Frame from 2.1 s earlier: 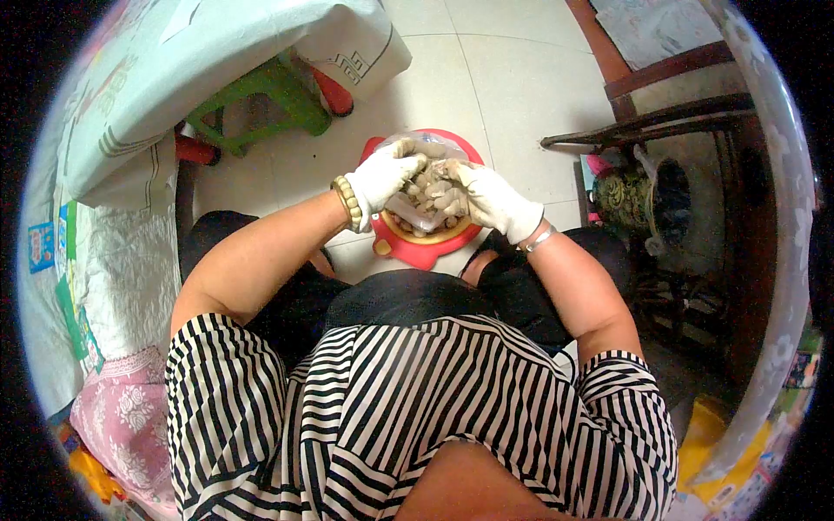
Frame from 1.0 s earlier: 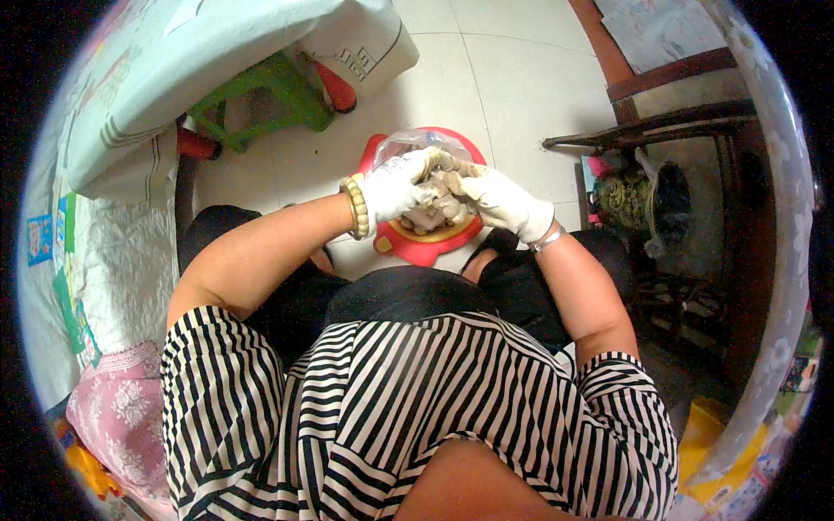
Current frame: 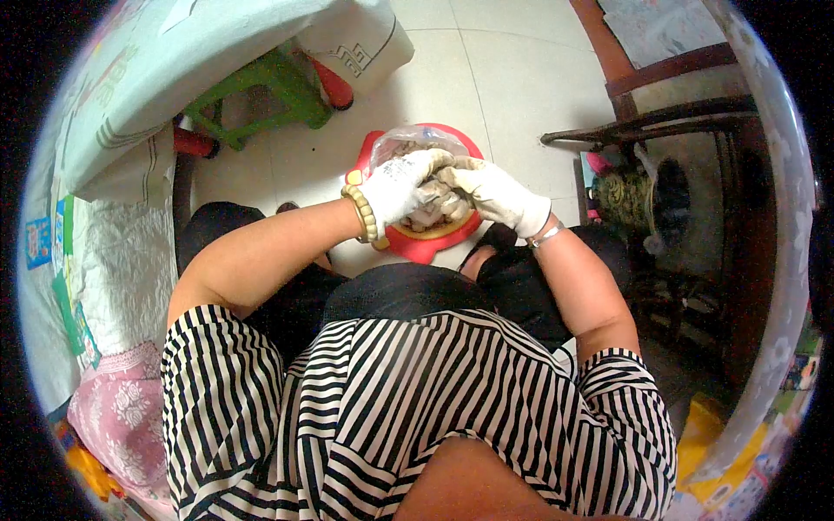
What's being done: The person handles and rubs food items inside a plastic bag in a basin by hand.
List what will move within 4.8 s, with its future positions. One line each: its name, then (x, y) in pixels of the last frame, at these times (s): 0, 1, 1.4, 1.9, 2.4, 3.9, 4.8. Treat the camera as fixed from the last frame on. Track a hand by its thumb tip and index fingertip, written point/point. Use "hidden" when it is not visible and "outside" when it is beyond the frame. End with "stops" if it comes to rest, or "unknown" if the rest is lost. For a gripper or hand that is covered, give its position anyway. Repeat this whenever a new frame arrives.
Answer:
left hand: (446, 190)/(453, 166) (439, 174)/(452, 149) (438, 174)/(443, 150) (440, 175)/(443, 175) (435, 174)/(441, 165) (426, 154)/(439, 154) (425, 157)/(429, 153)
right hand: (449, 170)/(432, 164) (448, 163)/(438, 147) (450, 173)/(440, 157) (432, 196)/(423, 177) (436, 192)/(426, 176) (462, 139)/(429, 151) (449, 162)/(444, 158)

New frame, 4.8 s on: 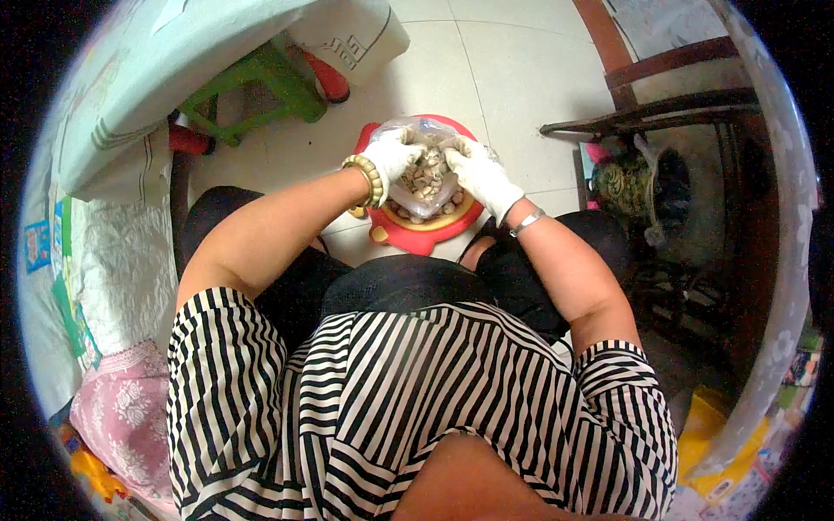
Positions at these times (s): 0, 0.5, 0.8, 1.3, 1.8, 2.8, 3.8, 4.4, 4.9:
handful of peanuts: hidden hidden hidden hidden hidden hidden (485, 152) (414, 168) (413, 170)
left hand: (424, 149)/(428, 145) (425, 148)/(425, 151) (427, 154)/(432, 153) (424, 156)/(423, 149) (439, 161)/(440, 159) (424, 163)/(421, 163) (412, 170)/(411, 161) (405, 163)/(409, 145) (411, 171)/(415, 155)
right hand: (449, 154)/(444, 150) (466, 130)/(458, 126) (456, 142)/(449, 140) (499, 137)/(498, 138) (458, 207)/(463, 199) (419, 179)/(433, 152) (466, 155)/(478, 149) (418, 161)/(413, 142) (415, 152)/(406, 141)

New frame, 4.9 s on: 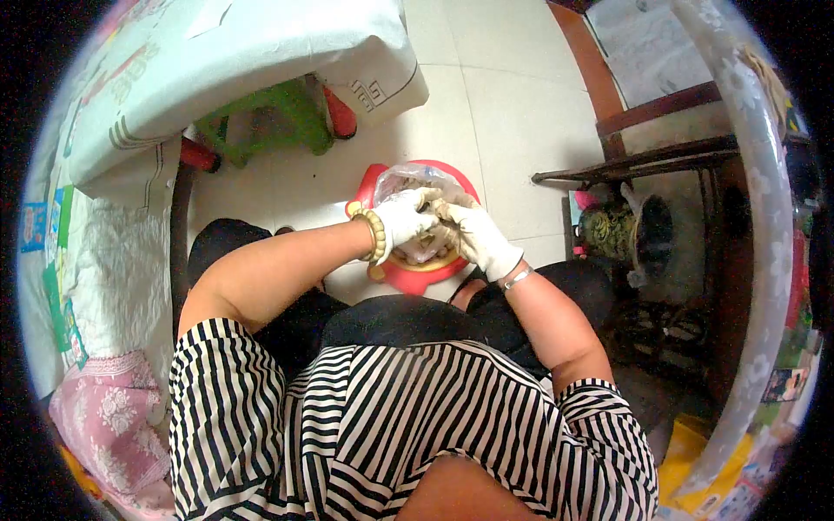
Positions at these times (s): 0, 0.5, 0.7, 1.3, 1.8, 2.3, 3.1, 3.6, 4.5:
handful of peanuts: (438, 218) (434, 223) (433, 228) (435, 233) (438, 236) (440, 227) stops
left hand: (435, 218)/(439, 201) (431, 228)/(446, 206) (431, 229)/(443, 213) (438, 242)/(449, 222) (439, 243)/(444, 227) (443, 227)/(450, 215) (441, 203)/(449, 201) (435, 211)/(431, 198) (424, 237)/(433, 217)
right hand: (443, 203)/(435, 190) (439, 220)/(424, 210) (437, 231)/(422, 218) (434, 237)/(421, 221) (436, 234)/(426, 220) (444, 221)/(430, 210) (447, 216)/(438, 190) (444, 211)/(439, 199) (451, 213)/(442, 203)

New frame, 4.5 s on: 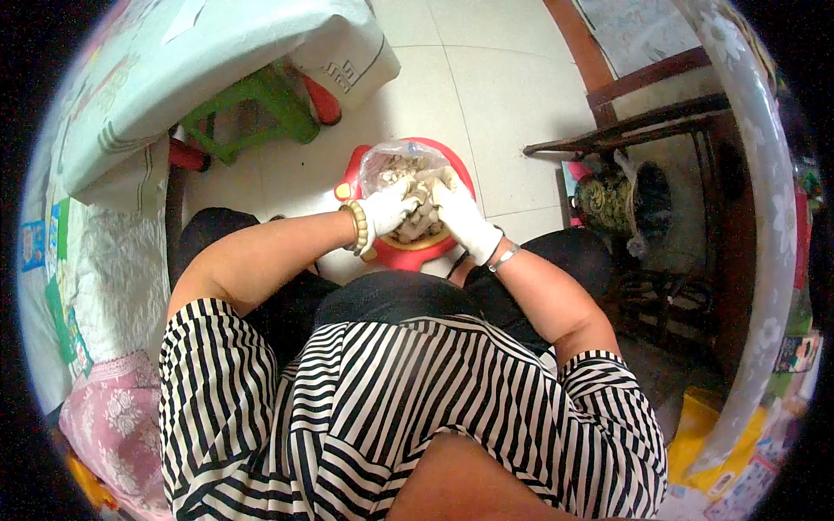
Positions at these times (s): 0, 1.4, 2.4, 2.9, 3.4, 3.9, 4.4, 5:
left hand: (410, 212)/(418, 191) (423, 179)/(424, 172) (417, 187)/(415, 182) (416, 187)/(413, 183) (411, 181)/(420, 189) (410, 188)/(421, 176) (402, 175)/(411, 166) (405, 173)/(411, 166)
right hand: (432, 184)/(424, 175) (441, 166)/(426, 159) (433, 171)/(420, 170) (429, 177)/(420, 175) (422, 190)/(410, 171) (429, 174)/(424, 165) (430, 176)/(421, 167) (421, 185)/(416, 179)

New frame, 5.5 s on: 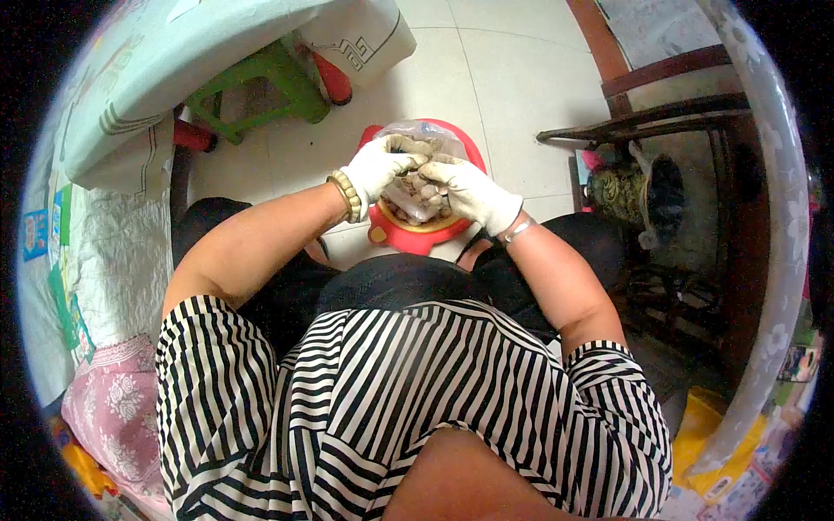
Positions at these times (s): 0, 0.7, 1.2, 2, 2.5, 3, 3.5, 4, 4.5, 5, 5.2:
left hand: (420, 158)/(424, 153) (424, 156)/(424, 156) (424, 160)/(424, 156) (413, 146)/(422, 151) (412, 147)/(416, 149) (429, 159)/(431, 151) (427, 162)/(428, 157) (427, 160)/(431, 143) (431, 156)/(432, 150) (430, 150)/(437, 150) (436, 154)/(440, 151)
right hand: (425, 168)/(417, 165) (428, 163)/(422, 165) (427, 170)/(420, 165) (431, 178)/(427, 167) (430, 171)/(421, 154) (434, 171)/(436, 131) (432, 169)/(431, 151) (436, 164)/(432, 144) (429, 167)/(421, 152) (429, 168)/(423, 152) (433, 163)/(428, 148)

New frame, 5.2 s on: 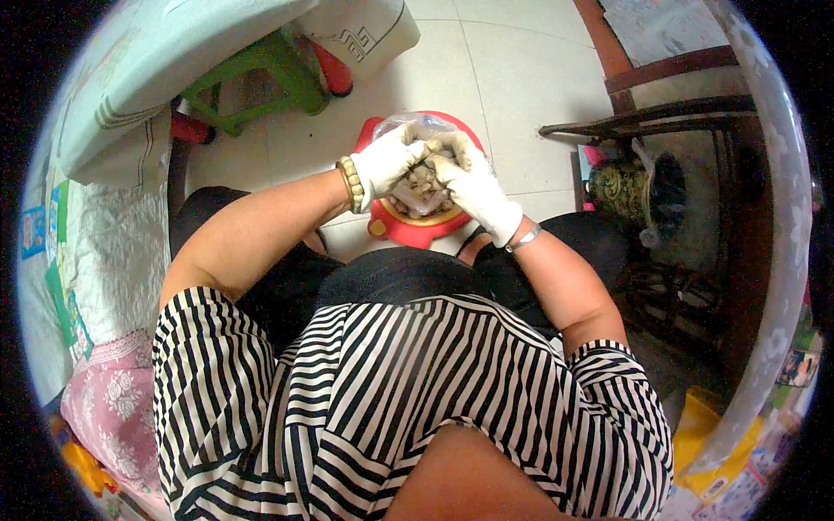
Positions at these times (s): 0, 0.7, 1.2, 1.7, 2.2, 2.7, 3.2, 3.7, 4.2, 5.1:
handful of peanuts: (429, 158) (432, 154) (433, 155) (434, 156) (438, 160) (441, 166) (443, 168) (440, 168) (440, 154) (441, 145)
left hand: (438, 146)/(442, 144) (438, 138)/(456, 135) (429, 136)/(437, 127) (439, 145)/(438, 142) (441, 147)/(445, 141) (441, 152)/(439, 149) (449, 156)/(442, 153) (446, 157)/(442, 143) (447, 122)/(462, 132) (439, 155)/(434, 138)
right hand: (435, 156)/(430, 141) (446, 146)/(441, 131) (446, 144)/(439, 127) (444, 152)/(436, 138) (448, 155)/(440, 146) (449, 160)/(442, 155) (451, 166)/(447, 168) (447, 164)/(449, 163) (455, 136)/(451, 129) (453, 137)/(448, 133)

